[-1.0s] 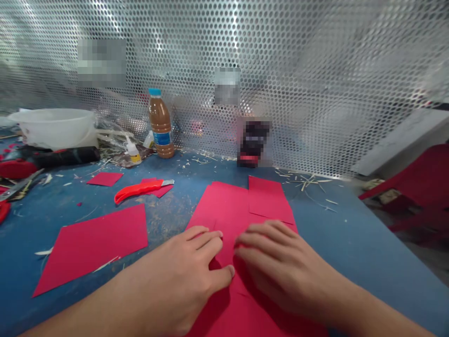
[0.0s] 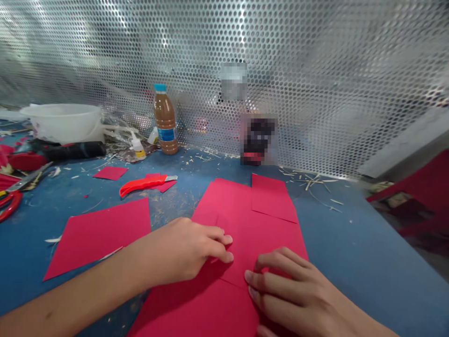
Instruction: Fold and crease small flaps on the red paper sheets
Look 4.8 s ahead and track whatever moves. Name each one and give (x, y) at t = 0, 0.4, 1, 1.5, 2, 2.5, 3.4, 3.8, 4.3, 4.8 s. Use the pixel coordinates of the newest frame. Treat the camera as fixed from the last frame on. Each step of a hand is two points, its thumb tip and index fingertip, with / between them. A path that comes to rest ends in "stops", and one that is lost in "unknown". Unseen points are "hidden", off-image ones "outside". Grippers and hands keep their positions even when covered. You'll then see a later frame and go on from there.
small red paper sheet: (235, 253) (235, 254) (233, 256) (233, 256) (231, 255) (231, 254) (223, 221) (224, 215) (237, 253) (238, 258)
left hand: (204, 247)/(229, 264) (204, 245)/(229, 259) (220, 270)/(225, 271) (220, 268)/(228, 267) (218, 272)/(225, 271) (220, 268)/(233, 268) (216, 223)/(216, 219) (205, 217)/(209, 221) (213, 234)/(225, 251) (227, 245)/(227, 251)

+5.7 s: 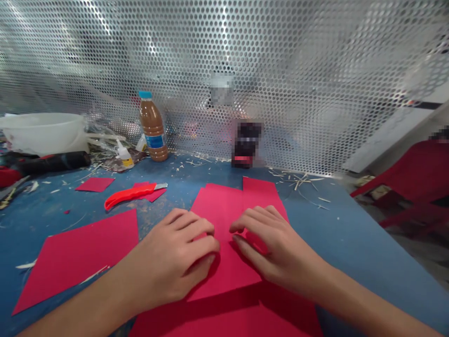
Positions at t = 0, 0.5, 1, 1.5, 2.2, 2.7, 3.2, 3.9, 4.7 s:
small red paper sheet: (223, 262) (220, 267) (218, 268) (218, 267) (224, 265) (225, 271) (224, 271) (223, 272) (226, 275)
left hand: (212, 250)/(216, 253) (210, 255)/(208, 254) (199, 255)/(190, 256) (201, 256)/(187, 259) (223, 246)/(232, 234) (224, 242)/(243, 232) (202, 246)/(231, 236) (179, 241)/(198, 244) (210, 266)/(214, 268)
right hand: (237, 237)/(233, 239) (231, 258)/(223, 253) (238, 252)/(234, 252) (239, 249)/(247, 256) (239, 250)/(247, 258) (242, 253)/(253, 262) (241, 251)/(252, 260) (241, 250)/(255, 262) (238, 242)/(242, 246)

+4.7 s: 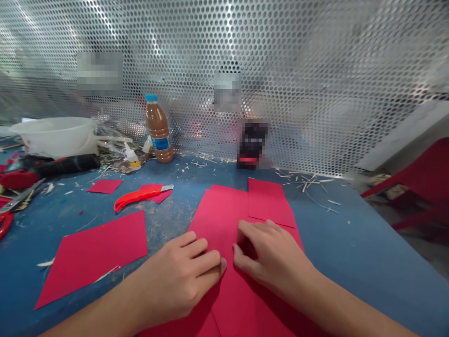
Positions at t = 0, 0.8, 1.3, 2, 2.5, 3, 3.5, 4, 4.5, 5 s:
small red paper sheet: (233, 279) (239, 268) (229, 264) (219, 262) (226, 277) (222, 264) (220, 268) stops
left hand: (217, 270)/(221, 271) (225, 301)/(221, 273) (197, 225)/(205, 236) (206, 245)/(201, 229) (211, 261)/(211, 251) (205, 242)/(200, 231) (207, 266)/(216, 248) (214, 271)/(216, 248) (211, 271)/(214, 249) (214, 274)/(214, 251)
right hand: (245, 245)/(249, 250) (247, 226)/(247, 227) (234, 251)/(232, 235) (248, 226)/(258, 206) (241, 253)/(239, 233) (239, 243)/(242, 221) (233, 265)/(226, 242) stops

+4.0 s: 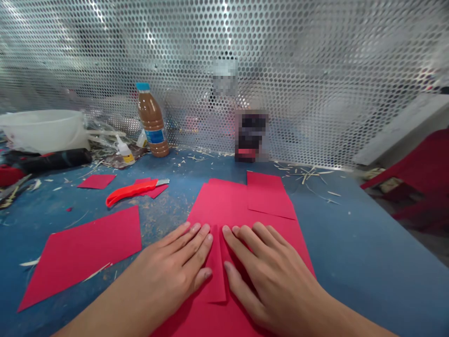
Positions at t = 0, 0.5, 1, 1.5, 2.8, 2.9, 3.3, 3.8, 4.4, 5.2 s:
small red paper sheet: (217, 263) (218, 264) (218, 265) (217, 266) (201, 246) (201, 246) (201, 247) (197, 233) (209, 251) (226, 253)
torn half of red paper sheet: (244, 263) (244, 264) (245, 266) (245, 266) (250, 241) (249, 240) hidden hidden hidden hidden
left hand: (210, 265)/(214, 242) (208, 265)/(211, 243) (210, 268)/(211, 245) (207, 267)/(210, 246) (189, 246)/(201, 217) (193, 250)/(195, 210) (196, 251)/(194, 213) (195, 233)/(195, 220) (219, 254)/(204, 212) (219, 255)/(209, 274)
right hand: (230, 262)/(221, 236) (231, 261)/(223, 235) (231, 262)/(222, 236) (229, 264)/(222, 237) (243, 238)/(232, 218) (242, 238)/(231, 219) (233, 255)/(218, 238) (232, 254)/(219, 227) (244, 271)/(219, 254) (236, 234)/(232, 234)

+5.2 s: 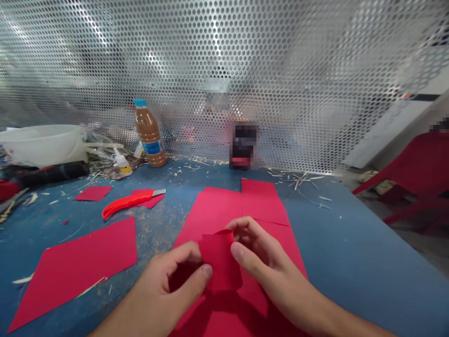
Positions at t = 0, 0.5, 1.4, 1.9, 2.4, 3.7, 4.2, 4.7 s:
left hand: (213, 264)/(204, 284) (211, 257)/(197, 280) (212, 256)/(198, 275) (212, 257)/(200, 277) (211, 258)/(199, 276) (210, 261)/(199, 280) (206, 260)/(194, 278) (208, 263)/(193, 280)
right hand: (228, 242)/(226, 242) (221, 252)/(242, 272) (221, 250)/(241, 272) (221, 251)/(241, 272) (222, 253)/(241, 272) (226, 246)/(236, 264) (227, 244)/(231, 252) (228, 242)/(231, 248)

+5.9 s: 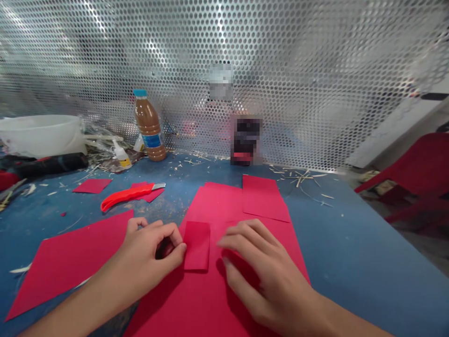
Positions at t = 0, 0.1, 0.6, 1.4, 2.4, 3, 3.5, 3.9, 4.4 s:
small red paper sheet: (197, 246) (197, 247) (196, 250) (197, 251) (197, 254) (199, 250) (199, 251) (199, 254) (200, 256)
left hand: (186, 245)/(177, 259) (184, 245)/(175, 258) (181, 246)/(173, 258) (172, 249)/(198, 265) (193, 281)/(199, 284) (200, 287)/(206, 283) (195, 288)/(202, 285) (192, 265)/(211, 258) (187, 279)/(204, 280)
right hand: (231, 259)/(217, 256) (226, 265)/(206, 251) (221, 277)/(204, 265) (221, 288)/(217, 280) (213, 261)/(214, 267) (220, 234)/(217, 247) (219, 222)/(220, 235) (216, 226)/(219, 234) (214, 227)/(218, 236)

